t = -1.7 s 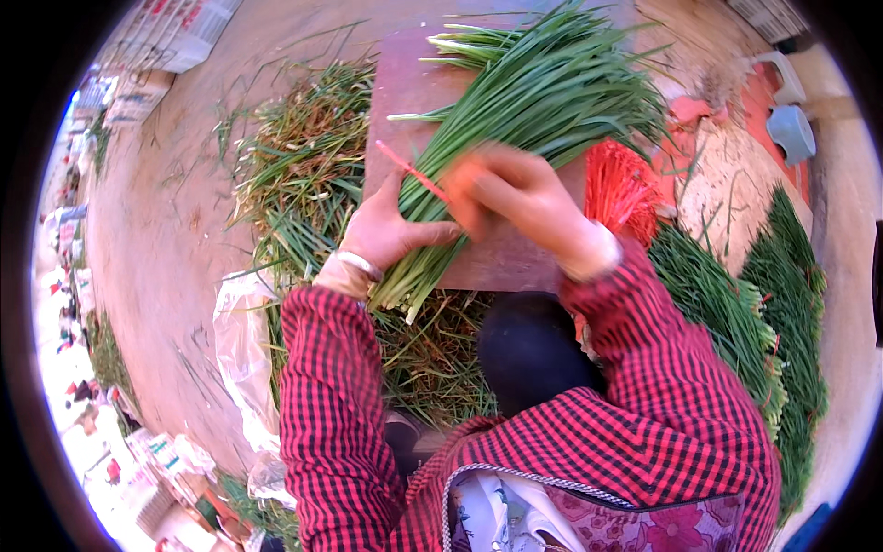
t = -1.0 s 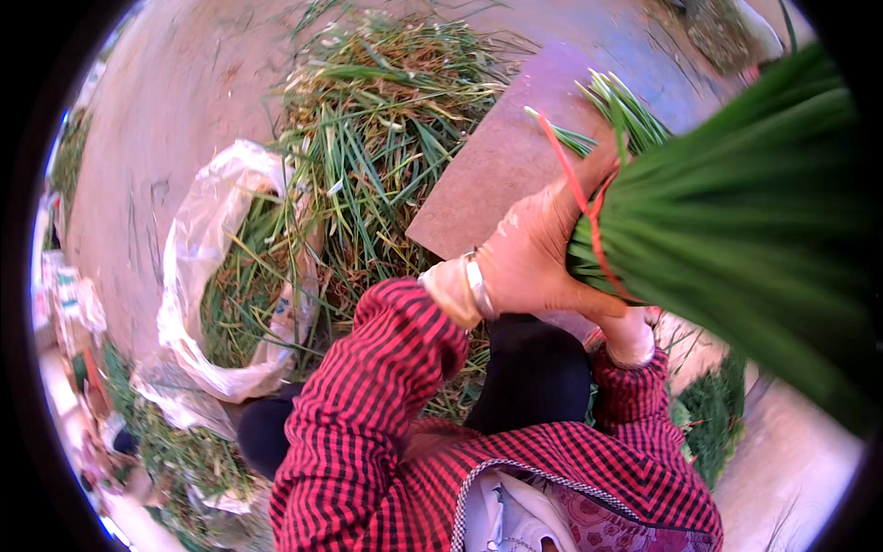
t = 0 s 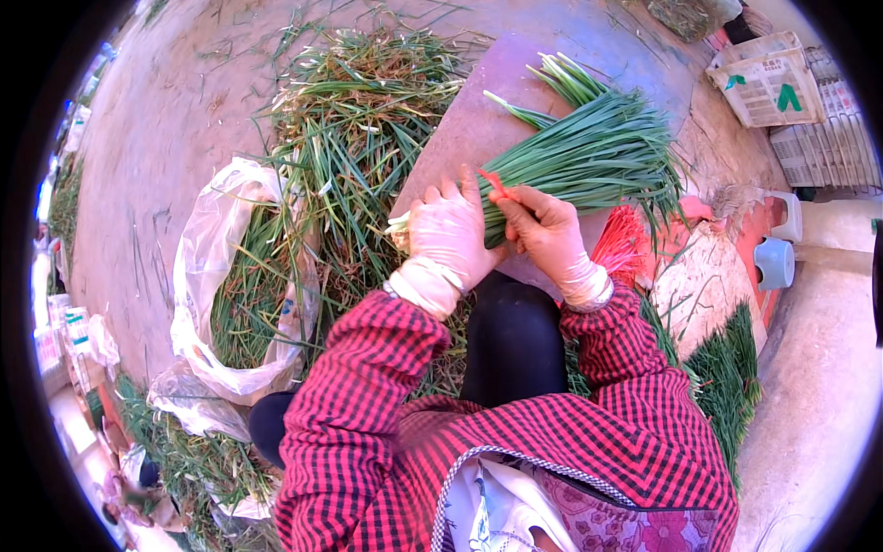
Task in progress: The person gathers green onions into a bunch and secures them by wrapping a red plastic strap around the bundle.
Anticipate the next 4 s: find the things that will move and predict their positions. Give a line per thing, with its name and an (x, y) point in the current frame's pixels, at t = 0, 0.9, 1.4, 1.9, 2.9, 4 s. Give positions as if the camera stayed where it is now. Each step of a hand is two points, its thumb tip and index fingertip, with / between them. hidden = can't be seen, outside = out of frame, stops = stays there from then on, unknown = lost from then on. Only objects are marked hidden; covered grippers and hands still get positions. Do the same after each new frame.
trimmed bunch of green onions: (559, 166) (517, 141) (465, 50) (327, 198) (373, 279) (418, 285)
red plastic strap: (495, 185) (460, 183) (430, 260) (390, 375) (422, 413) (446, 441)
left hand: (493, 246)/(457, 174) (502, 221)/(482, 160) (498, 193)/(490, 145) (259, 275)/(268, 227) (313, 319)/(353, 288) (334, 348)/(373, 305)
right hand: (503, 210)/(496, 201) (572, 195)/(551, 194) (525, 209)/(540, 131) (419, 200)/(406, 163) (411, 400)/(397, 357) (773, 128)/(770, 102)

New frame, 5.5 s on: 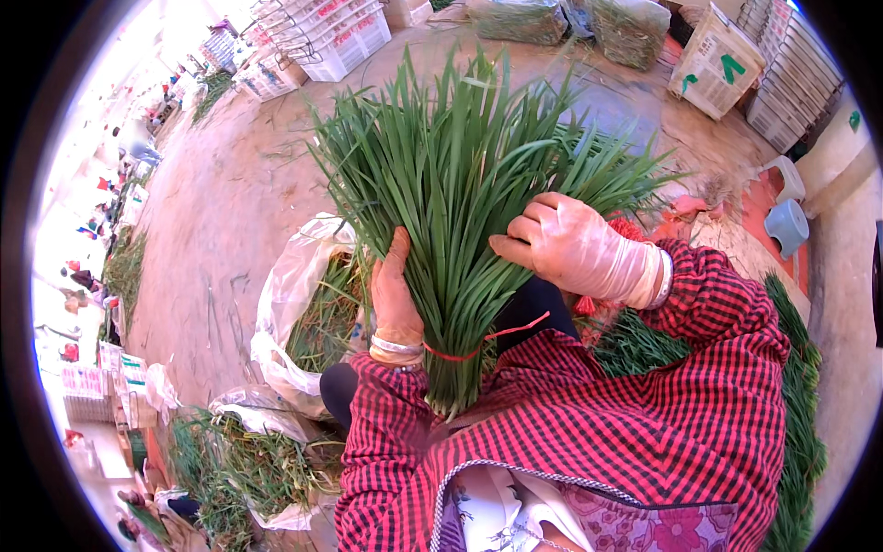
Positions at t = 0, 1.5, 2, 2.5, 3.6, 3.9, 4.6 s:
trimmed bunch of green onions: (462, 221) (598, 160) (776, 216) (773, 319) stops
red plastic strap: (476, 348) (711, 333) (841, 322) (809, 342) hidden hidden hidden
left hand: (397, 231)/(419, 221) (653, 267)/(650, 228) (433, 228)/(432, 221) (407, 234)/(412, 231) (422, 285)/(420, 284) (379, 327)/(378, 325) (571, 229)/(578, 214)
right hand: (534, 255)/(507, 241) (711, 265)/(717, 226) (818, 283)/(826, 273) (686, 309)/(683, 303) (598, 341)/(597, 332) (619, 300)/(617, 303) (610, 277)/(604, 277)

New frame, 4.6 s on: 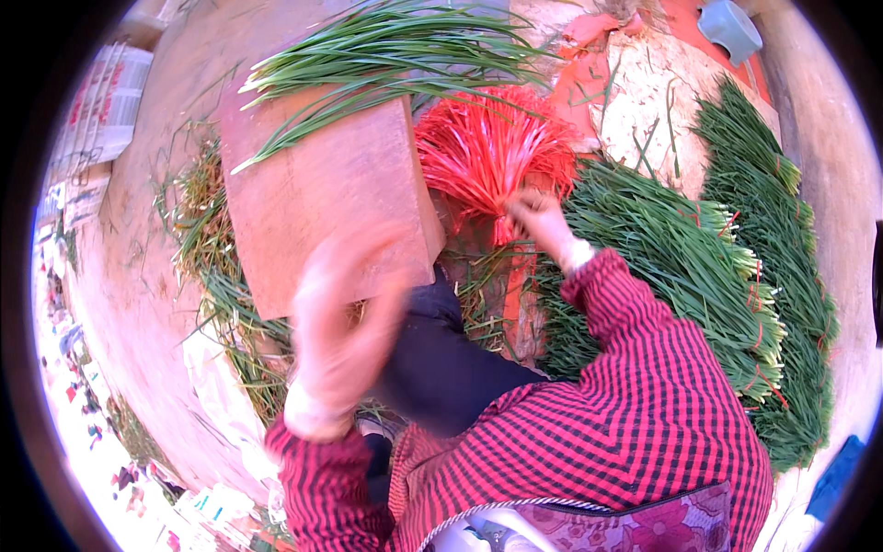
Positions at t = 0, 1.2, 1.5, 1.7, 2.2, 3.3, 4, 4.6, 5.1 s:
red plastic strap: (516, 200) (273, 173) (275, 254) stops
bunch of green onions with withered leaves: hidden hidden hidden hidden hidden (237, 349) (260, 363) (229, 389) (227, 406)
left hand: (393, 282)/(389, 240) (301, 223)/(295, 227) (290, 253)/(266, 244) (274, 360)/(256, 348) (289, 413)/(284, 410) (258, 358)/(229, 361) (273, 374)/(245, 370) (241, 390)/(230, 390) (237, 401)/(227, 394)
right hand: (513, 201)/(505, 201) (356, 135)/(340, 120) (283, 224)/(255, 210) (250, 311)/(225, 305) (286, 383)/(279, 372) (232, 337)/(216, 328) (237, 357)/(233, 338) (203, 381)/(205, 380) (207, 407)/(209, 399)

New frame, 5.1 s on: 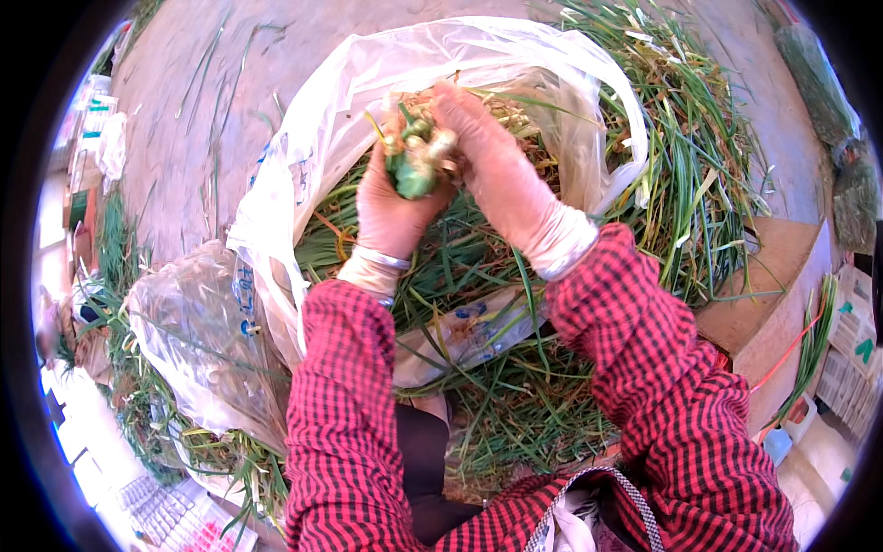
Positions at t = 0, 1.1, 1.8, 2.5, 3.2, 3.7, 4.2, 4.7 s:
bunch of green onions with withered leaves: (417, 149) (173, 406) outside (657, 424) (630, 492) outside outside outside
left hand: (426, 170)/(416, 132) (94, 433)/(75, 398) outside (641, 420)/(684, 406) (624, 533)/(626, 521) outside outside outside
right hand: (448, 106)/(425, 94) (508, 179)/(487, 158) outside/(669, 513) (649, 418)/(688, 346) (654, 528)/(644, 477) (659, 533)/(664, 514) (769, 375)/(773, 355) (659, 529)/(672, 509)

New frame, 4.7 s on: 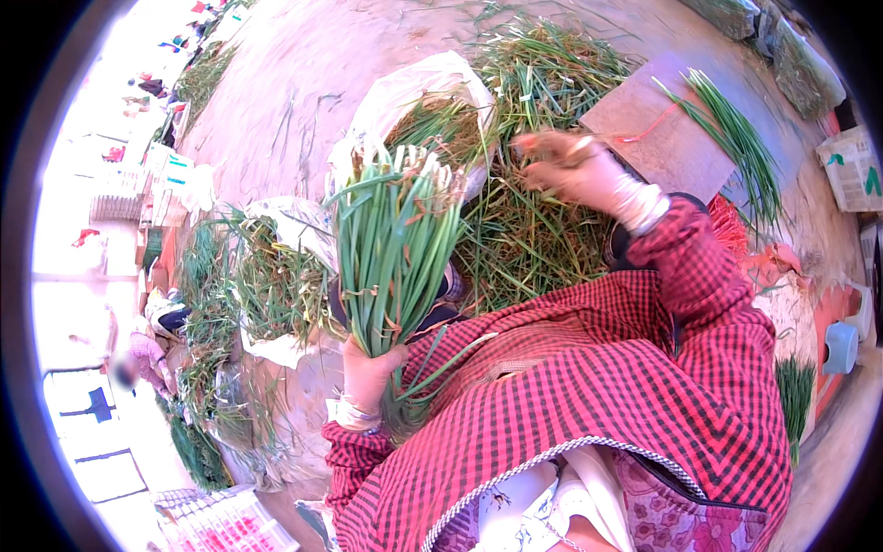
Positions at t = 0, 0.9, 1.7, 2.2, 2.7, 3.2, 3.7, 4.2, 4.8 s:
bunch of green onions with withered leaves: (393, 248) (423, 257) (440, 264) (442, 276) (437, 268) (439, 264) (462, 286) (454, 267) (473, 283)
left hand: (404, 351)/(394, 323) (418, 361)/(411, 335) (416, 370)/(413, 342) (420, 373)/(417, 340) (419, 367)/(415, 339) (426, 360)/(423, 333) (429, 378)/(432, 345) (420, 364)/(420, 339) (418, 353)/(416, 318)
right hand: (537, 172)/(527, 149) (597, 146)/(596, 150) (546, 160)/(543, 154) (492, 209)/(485, 205) (517, 216)/(516, 191) (509, 219)/(518, 207) (575, 176)/(573, 166) (511, 203)/(512, 193) (514, 218)/(503, 205)

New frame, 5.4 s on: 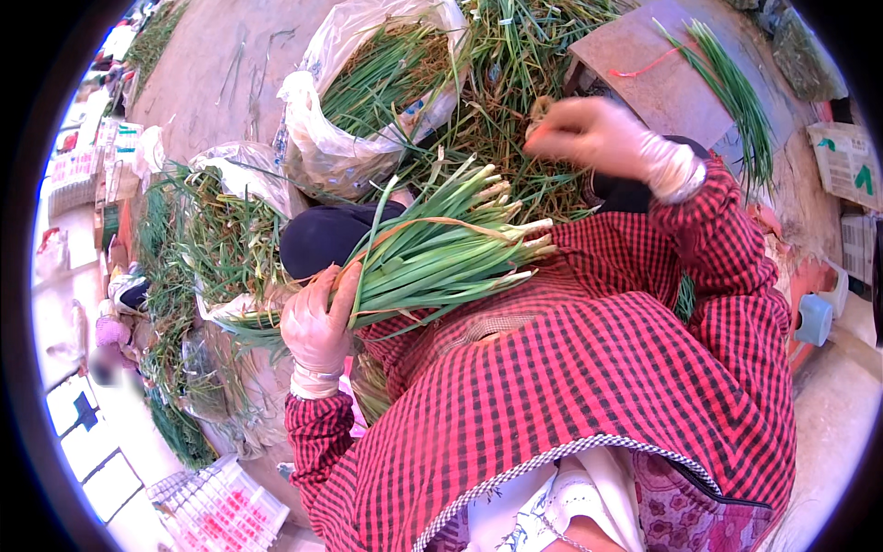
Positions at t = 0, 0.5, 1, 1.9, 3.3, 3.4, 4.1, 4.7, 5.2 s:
bunch of green onions with withered leaves: (430, 258) (424, 268) (437, 282) (450, 281) (441, 259) (443, 256) (461, 235) (471, 243) (435, 219)
left hand: (343, 301)/(352, 265) (342, 304)/(348, 273) (354, 307)/(363, 280) (366, 295)/(378, 263) (376, 301)/(375, 253) (380, 301)/(379, 253) (396, 330)/(395, 274) (408, 341)/(415, 286) (415, 319)/(410, 271)
right hand: (540, 152)/(546, 142) (544, 261)/(540, 250) (488, 234)/(493, 224) (402, 261)/(398, 222) (439, 209)/(446, 207) (438, 205)/(447, 204) (502, 170)/(490, 157) (517, 148)/(519, 144) (500, 177)/(504, 140)

